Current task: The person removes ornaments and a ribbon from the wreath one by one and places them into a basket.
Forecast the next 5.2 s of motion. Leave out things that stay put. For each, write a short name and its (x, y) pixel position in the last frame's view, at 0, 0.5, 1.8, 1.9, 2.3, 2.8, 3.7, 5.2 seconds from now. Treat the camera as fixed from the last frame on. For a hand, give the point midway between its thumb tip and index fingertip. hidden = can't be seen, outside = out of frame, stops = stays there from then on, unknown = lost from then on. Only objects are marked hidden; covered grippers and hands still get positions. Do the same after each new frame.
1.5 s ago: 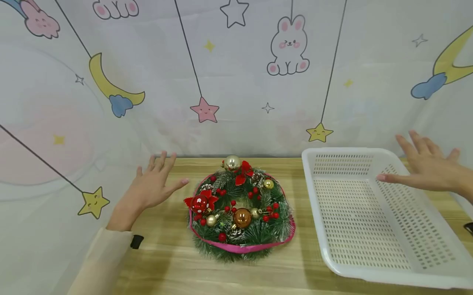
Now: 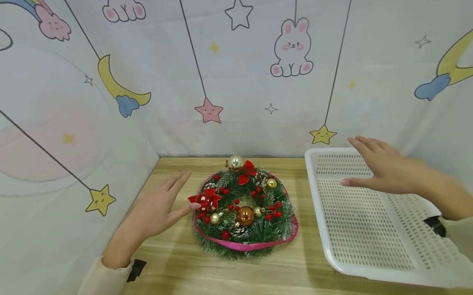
large copper ball ornament: (245, 216) (245, 216) (245, 216) (245, 216) (245, 216) (245, 216) (244, 217) (233, 243)
left hand: (191, 187) (196, 197) (225, 228) (226, 228) unknown
right hand: (339, 161) (315, 164) (270, 180) (266, 183) (251, 196) (240, 212) (239, 218) (224, 245)

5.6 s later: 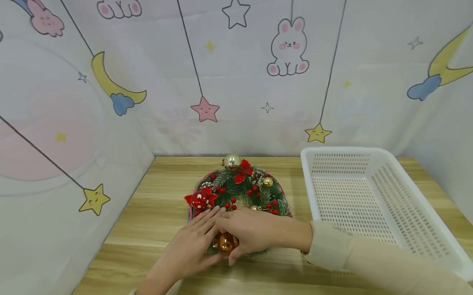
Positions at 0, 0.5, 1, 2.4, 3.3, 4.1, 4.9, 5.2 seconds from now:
large copper ball ornament: (228, 243) (236, 232) (250, 214) (304, 180) (320, 169) (329, 162) (327, 165) (327, 166)
right hand: (219, 248) (230, 236) (244, 218) (296, 184) (314, 171) (323, 165) (320, 166) (320, 168)

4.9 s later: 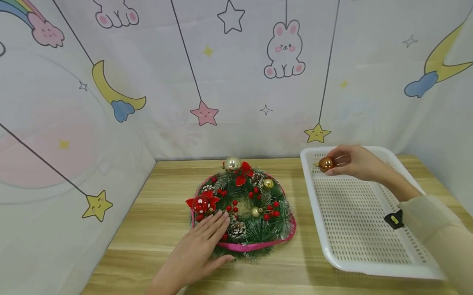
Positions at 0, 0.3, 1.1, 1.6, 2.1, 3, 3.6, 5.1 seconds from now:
large copper ball ornament: (327, 165) (326, 166) (328, 174) (326, 179) (323, 182) (323, 192) stops
right hand: (320, 166) (320, 167) (321, 176) (319, 182) (320, 180) (309, 166) (279, 178) (247, 212)

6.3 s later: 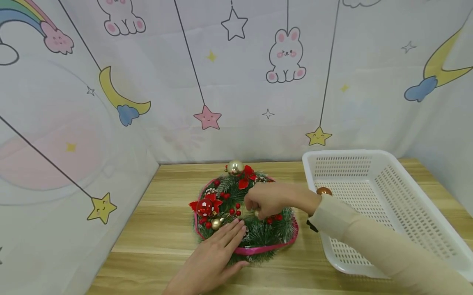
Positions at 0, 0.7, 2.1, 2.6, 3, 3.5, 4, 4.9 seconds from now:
small pale gold ball ornament: (257, 213) (268, 202) (304, 184) (315, 178) (323, 174) (333, 170) (339, 168) (335, 179)
right hand: (248, 212) (259, 201) (297, 185) (309, 180) (317, 176) (327, 172) (332, 168) (327, 180)

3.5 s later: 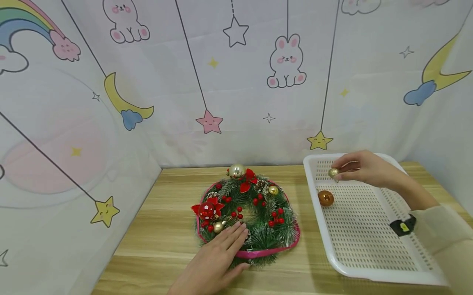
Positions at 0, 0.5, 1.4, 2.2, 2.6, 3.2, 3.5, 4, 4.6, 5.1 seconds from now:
small pale gold ball ornament: (333, 173) (339, 171) (336, 182) (338, 189) stops
right hand: (328, 175) (333, 171) (328, 183) (332, 189) (333, 180) (324, 173) (318, 171) (302, 175) (283, 179) (269, 187)

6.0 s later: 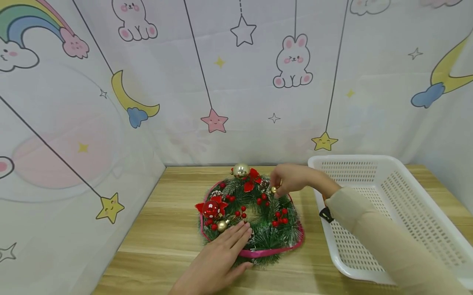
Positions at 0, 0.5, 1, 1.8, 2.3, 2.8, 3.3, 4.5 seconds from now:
small shiny gold ball ornament: (274, 190) (267, 190) (262, 192) (255, 191) (254, 186) (259, 184) (277, 179) (320, 173)
right hand: (268, 192) (261, 193) (256, 195) (250, 193) (251, 188) (256, 186) (272, 181) (314, 175)

